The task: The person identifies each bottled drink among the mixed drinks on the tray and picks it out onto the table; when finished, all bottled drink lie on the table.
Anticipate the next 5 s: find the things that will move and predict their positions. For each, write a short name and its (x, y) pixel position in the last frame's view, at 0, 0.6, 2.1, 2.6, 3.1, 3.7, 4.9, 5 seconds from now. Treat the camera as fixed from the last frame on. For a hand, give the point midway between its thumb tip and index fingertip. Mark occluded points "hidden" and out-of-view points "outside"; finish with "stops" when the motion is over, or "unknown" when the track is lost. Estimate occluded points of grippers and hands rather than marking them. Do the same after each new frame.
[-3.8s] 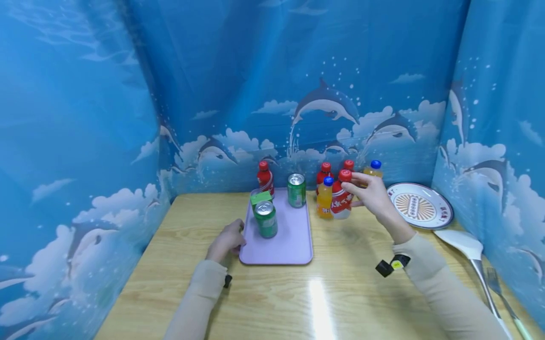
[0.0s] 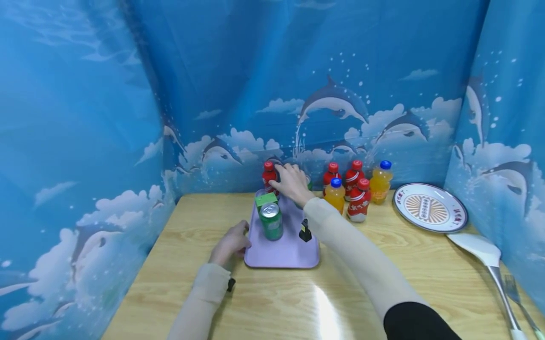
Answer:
red drink bottle: (270, 179) (270, 179) (267, 179) (265, 176) (269, 171) (277, 173) (338, 196) (345, 198)
right hand: (271, 174) (269, 174) (264, 174) (262, 171) (267, 164) (277, 167) (341, 186) (348, 188)

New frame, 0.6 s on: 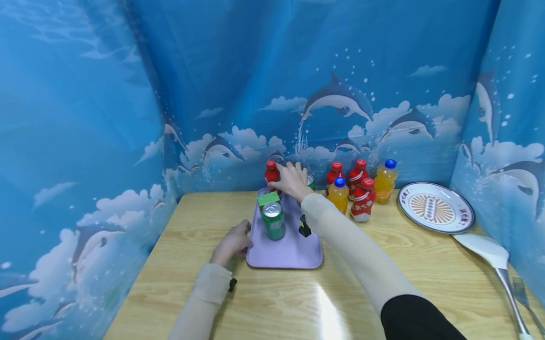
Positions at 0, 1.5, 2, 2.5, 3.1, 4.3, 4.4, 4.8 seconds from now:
red drink bottle: (272, 178) (269, 178) (268, 175) (272, 170) (280, 172) (342, 197) (349, 198) (382, 201)
right hand: (271, 173) (266, 173) (264, 170) (269, 163) (279, 166) (345, 186) (352, 188) (382, 190)

